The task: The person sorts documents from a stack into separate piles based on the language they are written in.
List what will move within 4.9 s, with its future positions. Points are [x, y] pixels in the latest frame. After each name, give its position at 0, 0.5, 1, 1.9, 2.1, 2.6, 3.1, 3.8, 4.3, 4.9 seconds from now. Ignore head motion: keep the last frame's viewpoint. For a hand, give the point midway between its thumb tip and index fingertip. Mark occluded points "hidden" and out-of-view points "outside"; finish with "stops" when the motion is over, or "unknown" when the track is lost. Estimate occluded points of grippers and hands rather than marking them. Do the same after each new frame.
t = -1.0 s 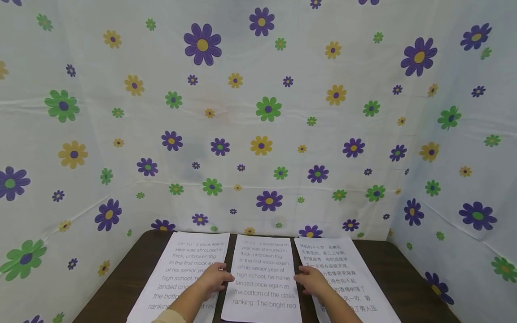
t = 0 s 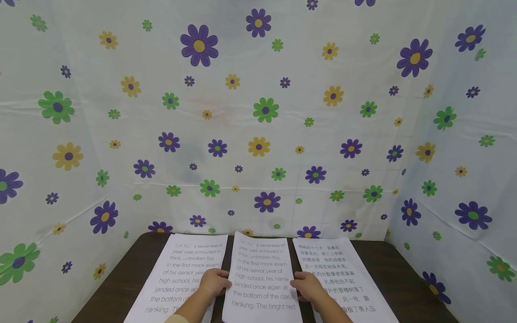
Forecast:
white sheet with English text: [262, 275] [260, 273] [260, 262] [259, 255] [255, 254] [232, 255] [210, 257] [190, 260] [182, 263] [182, 273]
left hand: [228, 284] [224, 279] [224, 270] [222, 266] [216, 265] [192, 268] [168, 271] [146, 273] [136, 274] [137, 278]
right hand: [294, 283] [294, 283] [296, 281] [295, 268] [291, 268] [268, 267] [245, 267] [224, 271] [214, 277] [212, 284]

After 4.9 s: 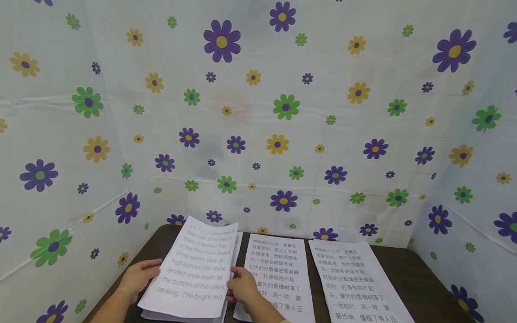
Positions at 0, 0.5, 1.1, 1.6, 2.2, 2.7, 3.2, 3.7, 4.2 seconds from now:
left hand: [156, 268] [158, 271] [158, 271] [160, 265] [202, 262] [223, 264] [236, 266] [241, 270] [241, 278]
right hand: [227, 279] [227, 283] [224, 283] [224, 279] [255, 272] [279, 271] [298, 271] [308, 277] [312, 285]

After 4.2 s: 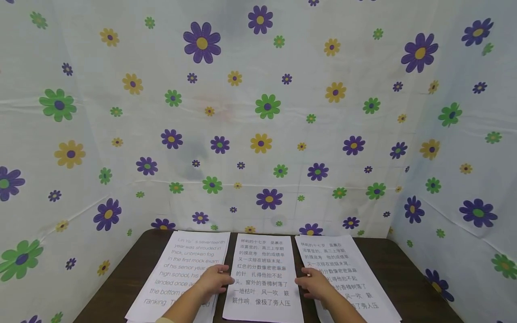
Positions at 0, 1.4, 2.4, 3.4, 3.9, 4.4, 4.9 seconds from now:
white sheet with Chinese text: [263, 275] [262, 272] [261, 257] [271, 240] [285, 236] [306, 239] [326, 244]
left hand: [229, 277] [230, 284] [225, 271] [233, 254] [250, 252] [270, 253] [292, 259]
right hand: [299, 279] [295, 287] [296, 268] [309, 248] [325, 246] [345, 249] [366, 255]

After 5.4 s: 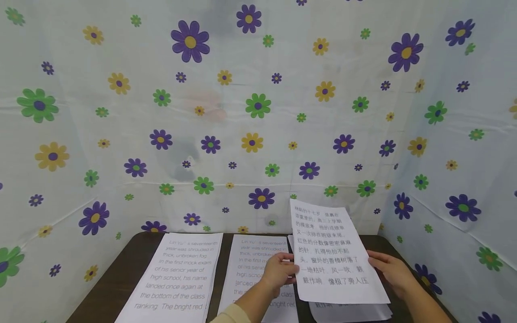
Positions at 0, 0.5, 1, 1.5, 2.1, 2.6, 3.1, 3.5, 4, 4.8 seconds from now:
white sheet with Chinese text: [330, 249] [336, 260] [337, 273] [332, 276] [331, 276] stops
left hand: [298, 266] [306, 275] [309, 290] [309, 294] [307, 288] [283, 268] [249, 253] [223, 254] [218, 263] [221, 276]
right hand: [370, 259] [374, 271] [374, 280] [373, 286] [375, 280] [357, 265] [333, 257] [313, 257] [300, 263] [292, 275]

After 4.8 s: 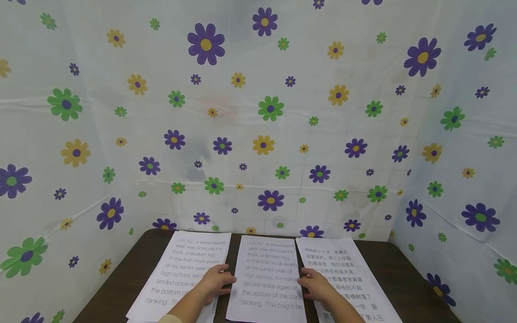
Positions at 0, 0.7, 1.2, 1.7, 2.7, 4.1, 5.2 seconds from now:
white sheet with English text: [267, 275] [264, 276] [264, 273] [263, 270] [263, 247] [224, 239] [188, 254]
left hand: [230, 276] [233, 283] [233, 280] [231, 277] [227, 259] [184, 250] [145, 265]

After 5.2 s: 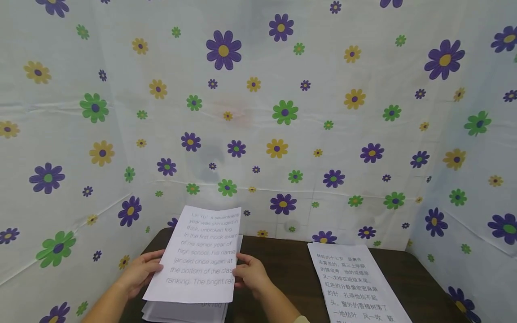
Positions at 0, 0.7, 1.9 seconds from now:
white sheet with English text: [201, 253] [197, 263] [198, 275]
left hand: [160, 262] [156, 271] [156, 281]
right hand: [233, 267] [226, 279] [223, 292]

